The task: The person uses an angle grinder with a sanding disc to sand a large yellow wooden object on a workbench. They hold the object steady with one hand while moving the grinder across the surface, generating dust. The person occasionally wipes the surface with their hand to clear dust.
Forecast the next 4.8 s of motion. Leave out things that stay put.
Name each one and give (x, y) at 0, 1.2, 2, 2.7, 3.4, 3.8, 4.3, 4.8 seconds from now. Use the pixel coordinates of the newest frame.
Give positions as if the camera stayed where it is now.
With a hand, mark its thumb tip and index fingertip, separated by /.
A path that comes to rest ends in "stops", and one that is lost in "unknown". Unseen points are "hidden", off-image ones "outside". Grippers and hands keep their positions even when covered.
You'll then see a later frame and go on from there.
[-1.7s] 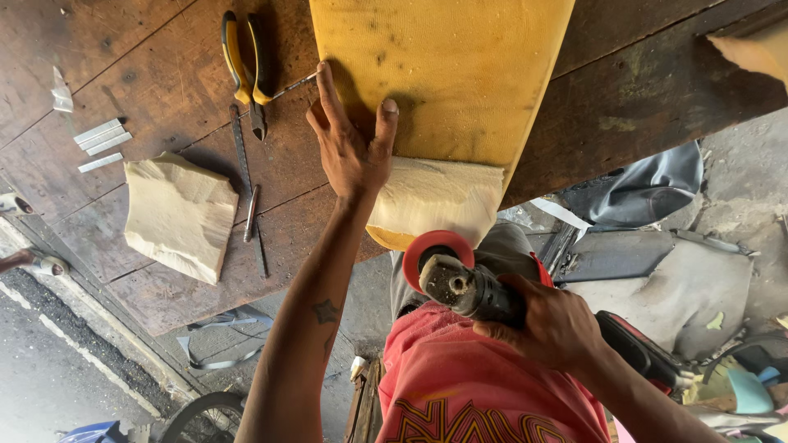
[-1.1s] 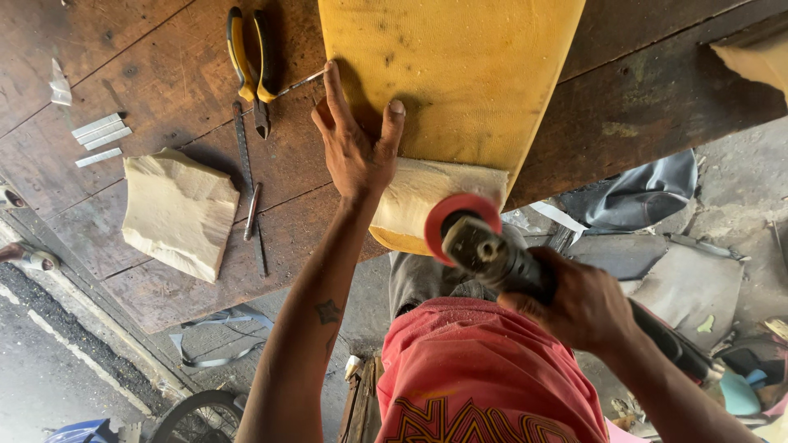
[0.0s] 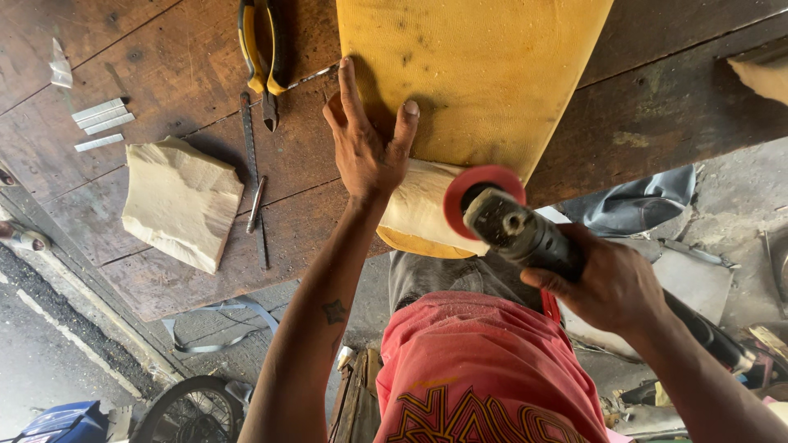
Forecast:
angle grinder with red sanding disc: (544, 246) (526, 290) (530, 276) (523, 281) (519, 282) (497, 306) (522, 288) (511, 296)
large yellow foam seat with white patches: (463, 81) (464, 86) (462, 93) (460, 97) (457, 100) stops
right hand: (525, 279)/(555, 242) (511, 325)/(531, 278) (518, 310)/(537, 260) (504, 316)/(528, 263) (501, 317)/(523, 266) (488, 338)/(507, 280) (510, 320)/(529, 276) (498, 328)/(518, 283)

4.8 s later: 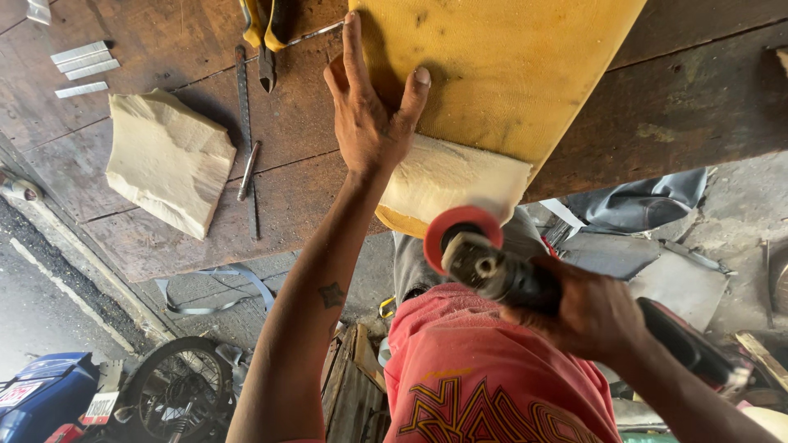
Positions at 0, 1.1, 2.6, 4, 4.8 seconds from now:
angle grinder with red sanding disc: (518, 282) (453, 300) (501, 307) (471, 300) (470, 299)
large yellow foam seat with white patches: (483, 68) (498, 93) (494, 65) stops
left hand: (429, 78)/(346, 22) (447, 85)/(372, 7) (454, 80)/outside (455, 82)/outside (454, 88)/(371, 1)
right hand: (502, 314)/(526, 269) (436, 328)/(464, 290) (481, 331)/(500, 301) (452, 327)/(476, 299) (453, 326)/(476, 301)

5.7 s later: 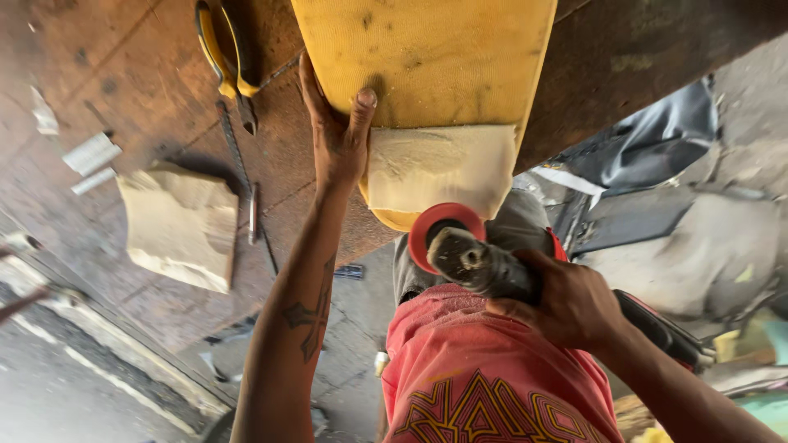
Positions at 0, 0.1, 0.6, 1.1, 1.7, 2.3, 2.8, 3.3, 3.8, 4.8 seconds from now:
angle grinder with red sanding disc: (499, 274) (492, 273) (518, 247) (542, 209) (528, 250) (525, 250) (556, 208) (541, 224) (517, 242) (551, 189)
large yellow foam seat with white patches: (431, 62) (420, 61) (418, 64) (422, 53) (422, 49) (423, 49) (430, 49) (429, 46) (429, 43) (435, 38)
left hand: (369, 101)/(310, 52) (355, 103)/(305, 72) (341, 123)/(341, 104) (342, 126)/(339, 107) (341, 129)/(340, 109) (341, 132)/(341, 111) (347, 131)/(345, 113) (342, 131)/(344, 115) (346, 131)/(355, 125) (351, 132)/(361, 129)
right hand: (491, 309)/(515, 256) (484, 305)/(501, 246) (511, 286)/(527, 225) (526, 249)/(554, 190) (523, 284)/(536, 218) (528, 282)/(532, 216) (544, 250)/(569, 185) (529, 264)/(548, 194) (515, 274)/(524, 206) (542, 227)/(559, 164)

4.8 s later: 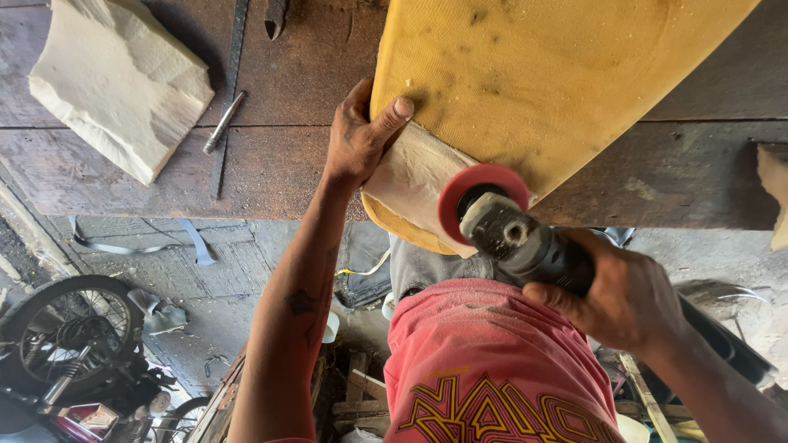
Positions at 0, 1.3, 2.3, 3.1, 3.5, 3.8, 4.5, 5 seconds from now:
angle grinder with red sanding disc: (547, 256) (501, 285) (556, 246) (508, 274) (534, 258) (548, 246) (498, 277) (490, 281)
left hand: (408, 106)/(397, 99) (410, 110)/(402, 94) (415, 115)/(407, 99) (379, 89)/(415, 97) (384, 90)/(417, 99) (386, 91)/(420, 100) (385, 93)/(417, 106) (388, 96)/(417, 114)
right hand: (534, 289)/(554, 234) (486, 321)/(515, 261) (532, 280)/(565, 227) (489, 307)/(524, 251) (512, 292)/(544, 239) (523, 280)/(559, 228) (480, 313)/(508, 256) (469, 317)/(499, 261)

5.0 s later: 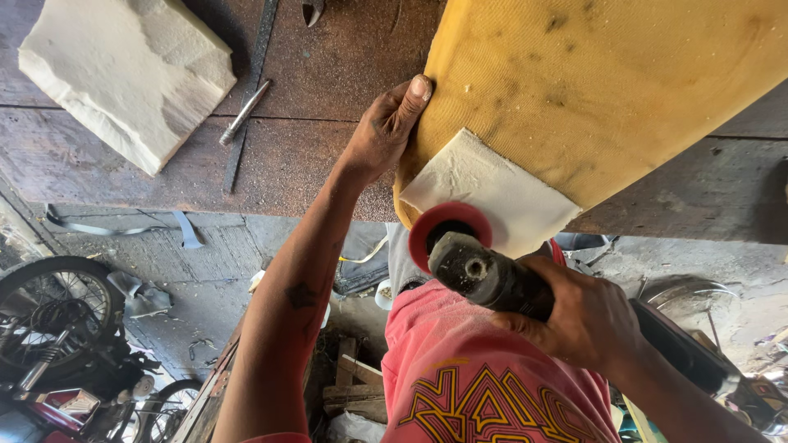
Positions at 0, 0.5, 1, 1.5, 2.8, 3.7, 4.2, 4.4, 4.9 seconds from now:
angle grinder with red sanding disc: (510, 285) (550, 263) (493, 288) (519, 275) (518, 277) (473, 288) (510, 271) (531, 257) (639, 337)
large yellow foam seat with white patches: (589, 74) (589, 73) (589, 69) (588, 74) (584, 78) (586, 77) (584, 81) (584, 82) (561, 91)
left hand: (419, 88)/(442, 107) (419, 89)/(443, 107) (419, 89)/(444, 102) (423, 92)/(450, 103) (422, 95)/(448, 108) (423, 96)/(450, 108) (420, 96)/(450, 112) (421, 94)/(451, 113) outside
right hand: (490, 322)/(518, 264) (530, 296)/(563, 243) (475, 323)/(506, 265) (495, 308)/(528, 253) (494, 311)/(531, 256) (452, 319)/(488, 261) (484, 303)/(523, 254) (506, 289)/(545, 243) (613, 354)/(630, 324)

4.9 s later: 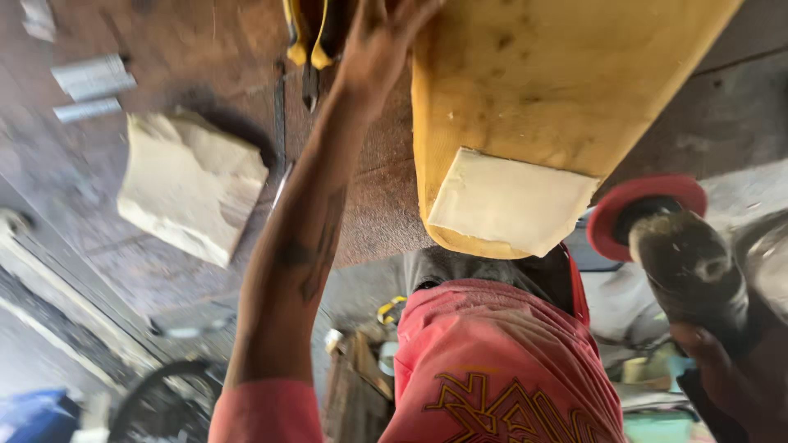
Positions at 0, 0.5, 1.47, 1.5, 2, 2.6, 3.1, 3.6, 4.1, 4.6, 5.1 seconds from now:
angle grinder with red sanding disc: (704, 295) (686, 379) (660, 318) (658, 316) (624, 331) (611, 296) (635, 265) (631, 232) (640, 229) (625, 228) (629, 235)
large yellow foam seat with white patches: (542, 74) (547, 61) (520, 30) (520, 30) (494, 21) (470, 64) (497, 98) (502, 113) (525, 116) stops
left hand: (421, 3)/outside outside/(440, 10) (477, 159)/(482, 172) (488, 169)/(485, 179) outside outside outside (681, 24)/outside (683, 39)/outside (673, 42)/outside (667, 42)/outside
right hand: (678, 320)/(692, 284) (658, 397)/(654, 382) (651, 340)/(649, 325) (650, 339)/(647, 324) (592, 351)/(612, 328) (594, 310)/(593, 309) (627, 281)/(623, 270) (627, 255)/(623, 237) (644, 253)/(632, 222) (630, 249)/(617, 224) (636, 256)/(621, 229)

